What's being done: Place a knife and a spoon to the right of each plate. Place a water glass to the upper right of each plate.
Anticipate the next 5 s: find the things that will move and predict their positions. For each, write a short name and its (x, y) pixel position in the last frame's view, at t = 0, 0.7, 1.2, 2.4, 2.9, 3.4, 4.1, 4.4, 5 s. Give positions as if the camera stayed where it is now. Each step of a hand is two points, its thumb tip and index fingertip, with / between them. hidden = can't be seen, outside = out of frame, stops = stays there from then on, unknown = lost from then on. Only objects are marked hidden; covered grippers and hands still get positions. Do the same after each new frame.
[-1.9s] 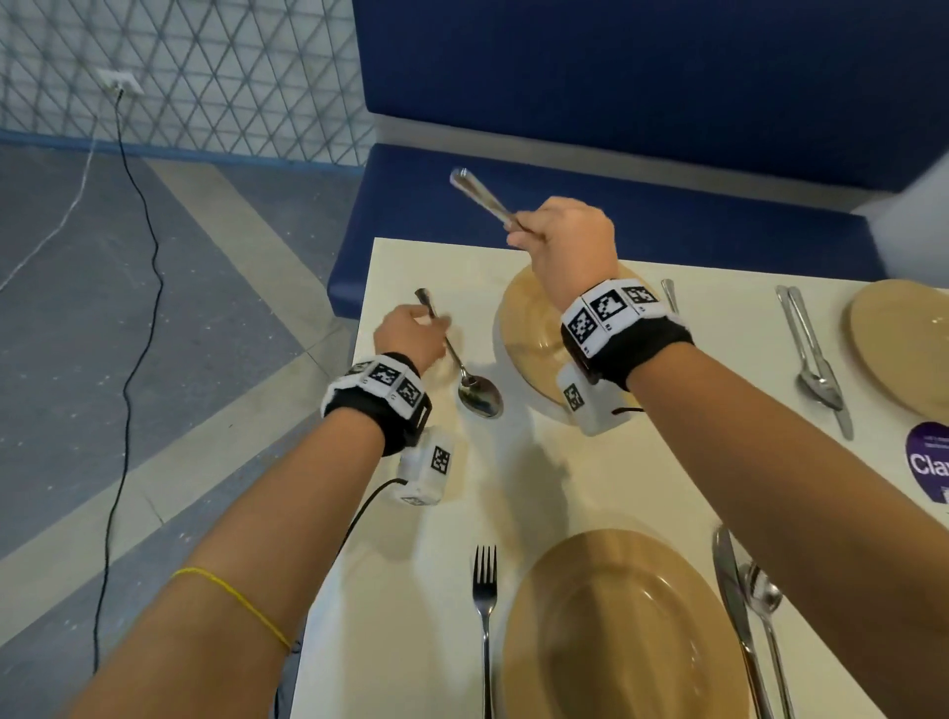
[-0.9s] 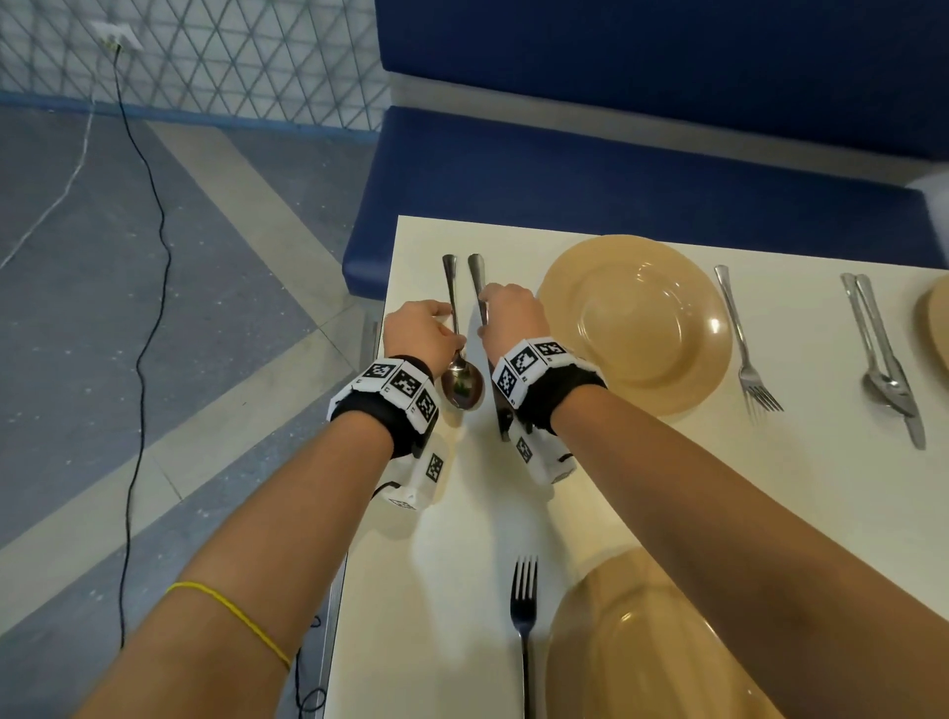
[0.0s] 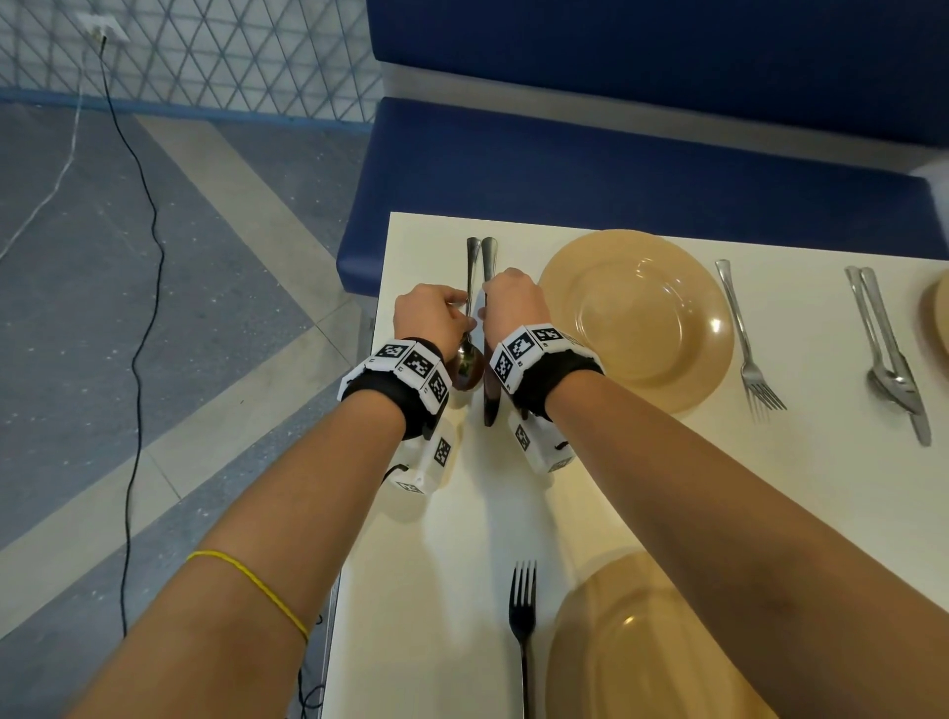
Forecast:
metal spoon: (469, 316) (477, 314) (482, 317) hidden hidden hidden hidden (495, 315) (495, 315)
metal table knife: (489, 331) (495, 329) (499, 331) hidden hidden hidden hidden (509, 328) (509, 328)
clear drinking glass: hidden hidden hidden outside outside outside outside outside (686, 456)
clear drinking glass: hidden hidden hidden outside outside outside outside outside (822, 443)
left hand: (467, 314)/(461, 291) (469, 312)/(472, 291) (472, 314)/(475, 292) outside outside outside outside outside (754, 487)/(674, 420)
right hand: (484, 309)/(490, 297) (496, 300)/(494, 301) (498, 305)/(497, 303) outside outside outside outside outside (840, 501)/(872, 415)

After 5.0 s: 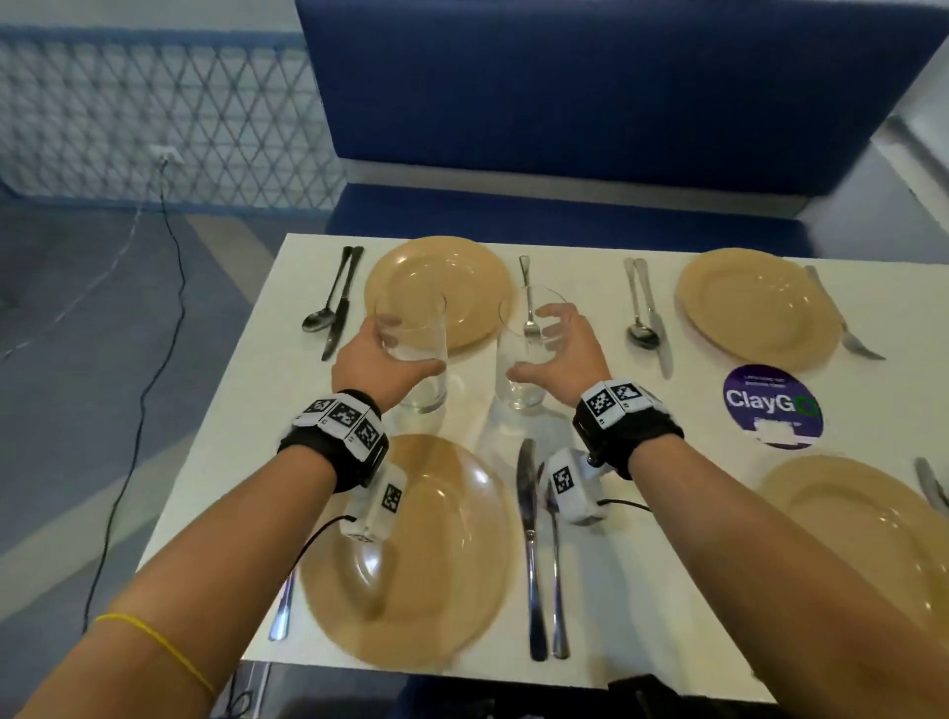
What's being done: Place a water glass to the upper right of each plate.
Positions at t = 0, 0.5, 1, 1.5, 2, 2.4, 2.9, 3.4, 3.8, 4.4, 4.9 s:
clear drinking glass: (415, 350) (377, 341) (373, 329) (370, 327) (368, 327) (367, 325) (365, 324) (346, 347) stops
clear drinking glass: (528, 348) (498, 365) (493, 385) (497, 394) (496, 390) (496, 388) (493, 386) (467, 394) stops
left hand: (443, 359)/(399, 321) (387, 361)/(355, 314) (376, 351)/(339, 303) (371, 346)/(336, 302) (366, 345)/(331, 303) (366, 344)/(328, 301) (363, 322)/(294, 266) (690, 298)/(654, 245) outside/(905, 282) outside outside
right hand: (509, 371)/(536, 316) (473, 389)/(500, 333) (466, 414)/(491, 355) (468, 426)/(493, 364) (466, 421)/(492, 362) (467, 419)/(493, 361) (465, 413)/(503, 341) (712, 320)/(739, 280) outside outside outside

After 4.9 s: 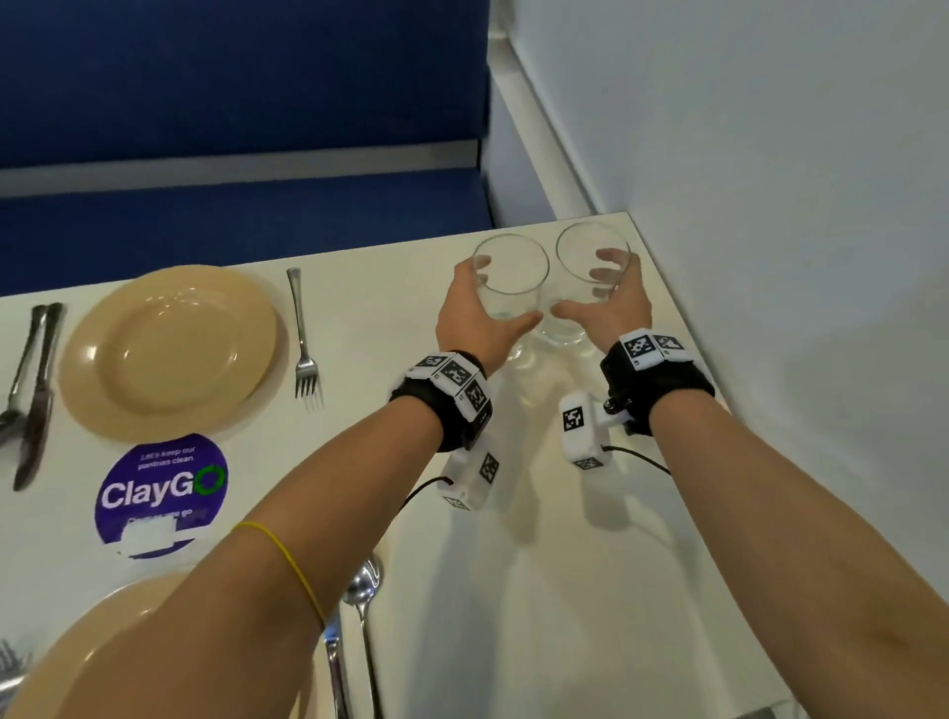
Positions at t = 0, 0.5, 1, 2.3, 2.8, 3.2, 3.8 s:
clear drinking glass: (509, 292) (160, 370) (9, 462) (6, 457) (15, 449) (15, 449) outside
clear drinking glass: (583, 280) (327, 352) (254, 444) (265, 488) stops
left hand: (541, 311)/(488, 261) (167, 376)/(96, 336) (6, 470)/outside outside (7, 479)/outside (10, 479)/outside outside
right hand: (552, 305)/(596, 257) (278, 401)/(318, 323) (201, 485)/(230, 419) (213, 549)/(245, 459) (218, 546)/(239, 464) (217, 544)/(247, 457) (210, 562)/(264, 440)

